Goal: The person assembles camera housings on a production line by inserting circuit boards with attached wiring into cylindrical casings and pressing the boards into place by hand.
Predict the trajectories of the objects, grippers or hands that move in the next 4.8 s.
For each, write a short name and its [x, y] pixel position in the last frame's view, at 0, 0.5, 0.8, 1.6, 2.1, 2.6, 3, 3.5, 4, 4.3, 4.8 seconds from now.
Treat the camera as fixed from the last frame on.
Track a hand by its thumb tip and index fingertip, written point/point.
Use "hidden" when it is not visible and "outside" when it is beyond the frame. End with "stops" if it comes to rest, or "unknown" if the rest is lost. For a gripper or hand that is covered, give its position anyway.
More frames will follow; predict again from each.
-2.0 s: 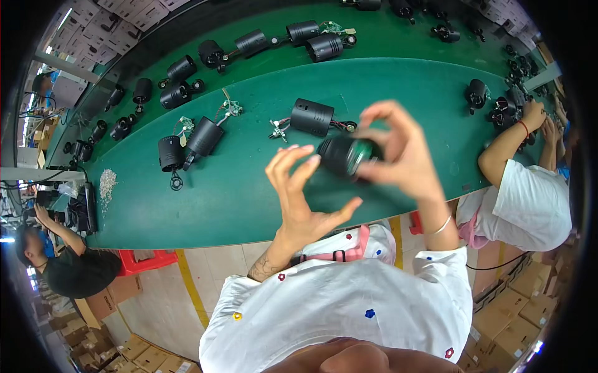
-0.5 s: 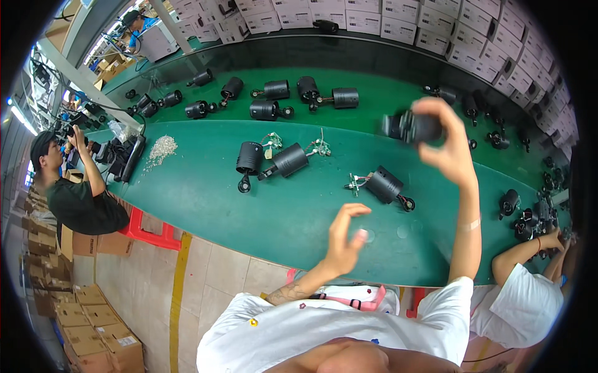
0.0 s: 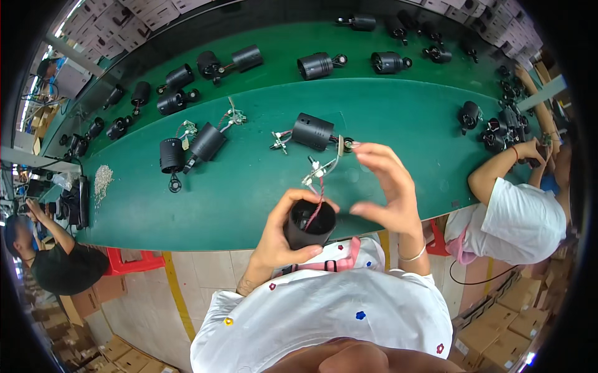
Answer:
black cylindrical camera housing: [309, 224] [322, 249] [314, 246] [316, 251] [324, 252] [335, 221] [343, 232] [324, 220] [326, 223] [318, 236] [330, 234]
left hand: [324, 253]/[318, 194] [320, 284]/[338, 232] [318, 278]/[331, 227] [293, 291]/[339, 242] [325, 278]/[348, 233] [340, 250]/[333, 196] [347, 255]/[351, 189] [346, 241]/[312, 179] [339, 253]/[335, 192] [293, 267]/[343, 224] [334, 251]/[349, 214]
right hand: [354, 193]/[345, 165] [354, 187]/[341, 191] [350, 205]/[348, 197] [360, 214]/[373, 207] [338, 209]/[337, 197] [350, 200]/[358, 189] [343, 209]/[347, 204] [348, 216]/[350, 214] [374, 204]/[380, 203] [377, 204]/[381, 191] [345, 204]/[344, 186]

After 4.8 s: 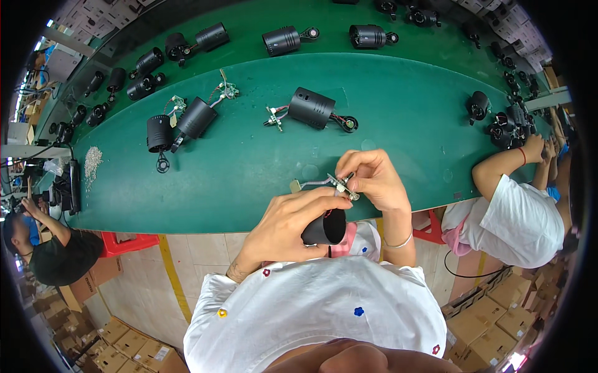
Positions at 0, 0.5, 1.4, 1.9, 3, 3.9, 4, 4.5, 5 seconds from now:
black cylindrical camera housing: [323, 227] [321, 207] [317, 206] [308, 201] [303, 197] [305, 180] [307, 181] [301, 186] [307, 194]
left hand: [327, 243]/[344, 205] [334, 223]/[318, 148] [336, 197]/[291, 160] [331, 194]/[284, 144] [324, 191]/[251, 156] [326, 187]/[278, 138] [327, 187]/[284, 138] [330, 193]/[297, 156] [325, 190]/[297, 178]
right hand: [341, 193]/[340, 174] [337, 206]/[341, 198] [323, 212]/[319, 213] [318, 206]/[313, 207] [301, 212]/[289, 177] [313, 201]/[312, 194] [321, 192]/[326, 185] [319, 192]/[321, 183] [301, 203]/[301, 197]

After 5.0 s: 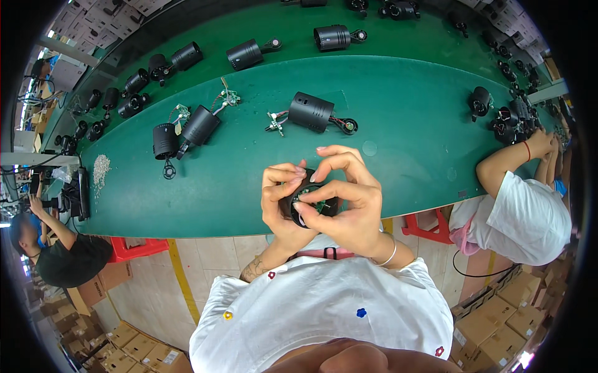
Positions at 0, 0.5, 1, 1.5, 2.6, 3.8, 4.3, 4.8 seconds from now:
black cylindrical camera housing: [308, 200] [308, 196] [308, 198] [323, 185] [353, 147] [355, 142] [411, 42] [398, 38]
left hand: [327, 195]/[298, 184] [327, 191]/[300, 185] [323, 193]/[308, 191] [336, 215]/[323, 171] [328, 219]/[347, 167] [355, 180]/[343, 130] [366, 196]/[365, 166] [358, 200]/[356, 176]
right hand: [302, 209]/[302, 203] [307, 200]/[325, 166] [302, 215]/[315, 161] [311, 193]/[314, 152] [338, 164]/[357, 144] [346, 144]/[354, 120] [397, 41]/[406, 33] [326, 127]/[322, 97]

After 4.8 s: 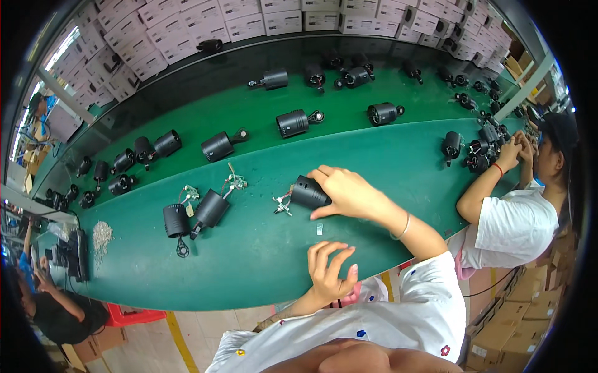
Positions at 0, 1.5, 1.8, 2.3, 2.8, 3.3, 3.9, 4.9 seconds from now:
black cylindrical camera housing: [310, 193] [334, 296] [334, 292] [334, 291] [341, 298] [336, 289] [331, 296] [335, 276]
left hand: [356, 265]/[352, 246] [350, 310]/[340, 259] [352, 303]/[320, 245] [348, 318]/[333, 246] [335, 331]/[350, 278] [341, 309]/[341, 268] [283, 308]/[331, 266] [349, 284]/[335, 254]
right hand: [319, 208]/[313, 181] [337, 254]/[333, 233] [337, 251]/[342, 225] [360, 248]/[359, 199] [348, 261]/[340, 223] [341, 253]/[342, 243] [354, 261]/[345, 234] [353, 265]/[361, 258]

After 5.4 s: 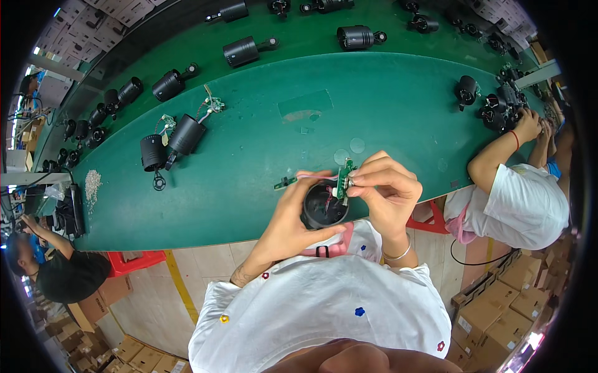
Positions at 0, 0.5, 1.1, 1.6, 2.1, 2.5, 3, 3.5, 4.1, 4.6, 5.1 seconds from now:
black cylindrical camera housing: [324, 205] [325, 201] [311, 209] [303, 206] [304, 207] [296, 213] [293, 213] [295, 211] [284, 198] [294, 198] [297, 195]
left hand: [340, 227]/[323, 181] [350, 213]/[326, 176] [337, 198]/[313, 182] [335, 202]/[312, 180] [329, 207]/[311, 181] [319, 207]/[306, 185] [319, 207]/[302, 185] [318, 209]/[282, 184] [311, 200]/[270, 168] [317, 203]/[297, 171] [317, 197]/[293, 169]
right hand: [344, 190]/[353, 183] [340, 210]/[339, 209] [326, 218]/[317, 220] [322, 213]/[312, 216] [319, 207]/[311, 207] [316, 211]/[307, 212] [309, 203]/[304, 187] [298, 220]/[285, 187] [328, 202]/[320, 171] [303, 222]/[301, 217] [311, 202]/[320, 188]

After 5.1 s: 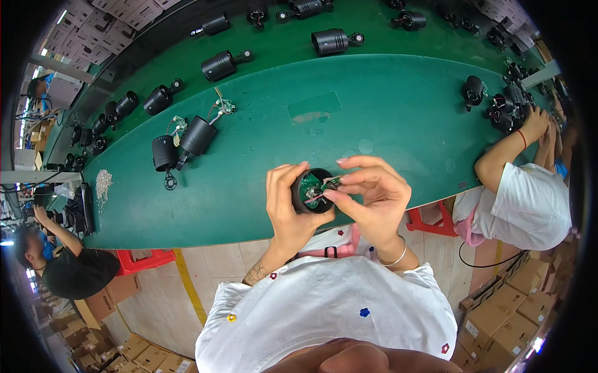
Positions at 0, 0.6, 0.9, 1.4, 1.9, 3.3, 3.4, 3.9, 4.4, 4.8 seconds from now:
black cylindrical camera housing: [313, 190] [312, 203] [306, 199] [309, 197] [308, 198] [362, 39] stops
black cylindrical camera housing: [197, 135] [197, 135] [197, 135] [197, 135] [197, 135] [190, 140] [195, 137] [303, 218] [320, 234] [310, 231]
left hand: [330, 196]/[307, 167] [328, 196]/[305, 185] [325, 192]/[294, 182] [324, 193]/[304, 191] [325, 198]/[299, 186] [333, 178]/[328, 162] [334, 176]/[327, 161] [305, 222]/[323, 164] [324, 266]/[338, 189] [305, 263]/[333, 193]
right hand: [326, 199]/[334, 185] [307, 211]/[306, 206] [300, 210]/[297, 205] [302, 214]/[313, 163] [305, 226]/[304, 166] [223, 132]/[191, 122] [229, 134]/[195, 123] [352, 197]/[336, 179] [350, 183]/[346, 180] [352, 187]/[356, 160]

